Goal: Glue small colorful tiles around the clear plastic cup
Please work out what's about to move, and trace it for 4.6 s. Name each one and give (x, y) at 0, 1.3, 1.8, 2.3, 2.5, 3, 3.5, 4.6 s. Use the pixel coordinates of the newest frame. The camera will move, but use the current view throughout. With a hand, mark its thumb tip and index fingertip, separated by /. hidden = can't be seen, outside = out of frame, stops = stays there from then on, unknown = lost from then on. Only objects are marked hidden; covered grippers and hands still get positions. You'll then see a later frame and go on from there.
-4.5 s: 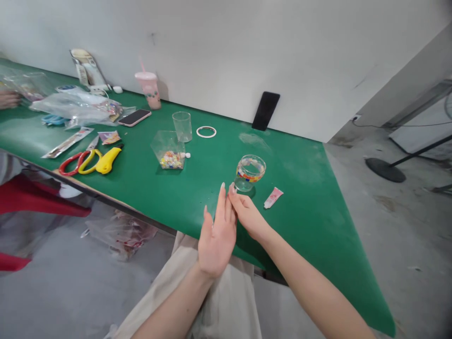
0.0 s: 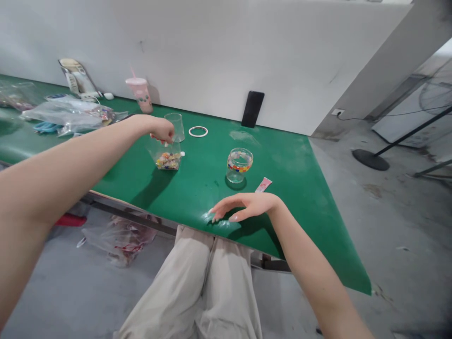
pink glue tube: (263, 186) (255, 180) (261, 165) (263, 158) (256, 159) (263, 158) (264, 160) (246, 181)
right hand: (233, 221)/(213, 214) (256, 185)/(250, 186) (260, 169)/(258, 170) (263, 156)/(259, 161) (260, 155)/(252, 162) (259, 155)/(254, 161) (256, 159)/(253, 172) (243, 182)/(239, 183)

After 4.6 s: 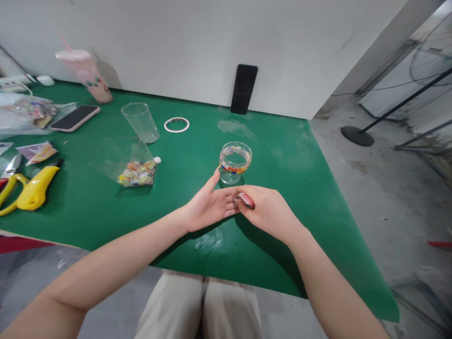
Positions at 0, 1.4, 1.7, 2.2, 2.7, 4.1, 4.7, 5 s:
pink glue tube: (246, 200) (280, 192) (284, 193) (284, 198) (337, 205) (303, 173) (281, 174) (276, 175)
left hand: (220, 172)/(253, 190) (217, 167)/(246, 186) (218, 167)/(246, 186) (218, 167)/(245, 185) (220, 168)/(252, 191) unknown
right hand: (241, 200)/(236, 200) (254, 202)/(253, 199) (258, 206)/(255, 201) (264, 209)/(259, 212) (328, 223)/(312, 234) (319, 160)/(277, 163) (260, 173)/(262, 182) (256, 176)/(261, 185)

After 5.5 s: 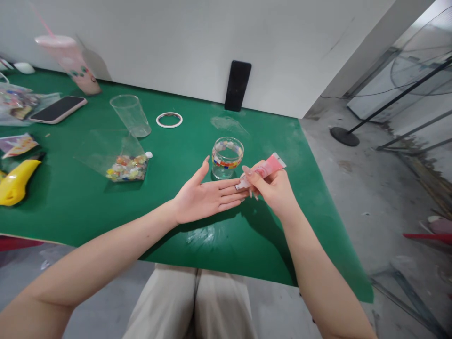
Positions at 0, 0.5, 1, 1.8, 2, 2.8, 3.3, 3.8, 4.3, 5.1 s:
pink glue tube: (263, 169) (263, 170) (262, 170) (262, 171) (261, 172) (260, 173) (259, 174) (280, 164) (268, 181) (250, 196)
small white square tile: (237, 187) (238, 187) (238, 187) (238, 186) (238, 187) (238, 186) (237, 186) (236, 185) (236, 187) (226, 201)
left hand: (208, 161)/(245, 182) (208, 162)/(245, 182) (209, 162)/(245, 183) (208, 162)/(245, 182) (209, 163)/(245, 183) (211, 164)/(245, 182) (212, 164)/(243, 181) (212, 163)/(244, 178) (214, 165)/(244, 180) (216, 167)/(236, 200)
right hand: (244, 170)/(249, 182) (243, 171)/(249, 183) (242, 171)/(248, 183) (241, 172)/(248, 185) (240, 172)/(249, 186) (240, 174)/(245, 185) (241, 176)/(247, 187) (260, 161)/(264, 177) (252, 177)/(264, 165) (232, 181)/(240, 155)

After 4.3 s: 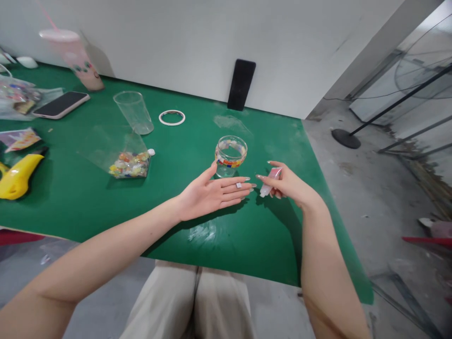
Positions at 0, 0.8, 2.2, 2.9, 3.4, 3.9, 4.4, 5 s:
clear plastic cup decorated with colorful tiles: (230, 155) (230, 155) (232, 163) (231, 169) stops
pink glue tube: (270, 181) (252, 195) stops
small white square tile: (239, 186) (229, 199) hidden hidden hidden hidden hidden hidden
left hand: (217, 163)/(247, 179) (219, 166)/(239, 199) (199, 150)/(227, 169) (201, 147)/(226, 158) stops
right hand: (255, 177)/(266, 165) (234, 180)/(243, 154) (234, 175)/(241, 147) stops

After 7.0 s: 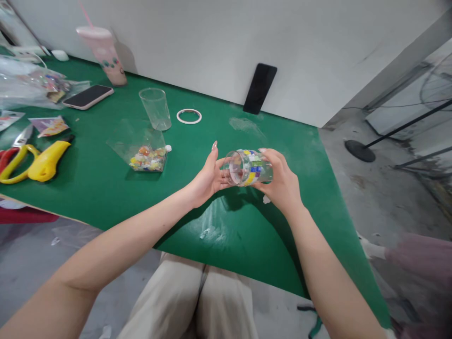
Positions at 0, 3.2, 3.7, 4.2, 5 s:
right hand: (251, 177)/(259, 150) (238, 182)/(244, 169) stops

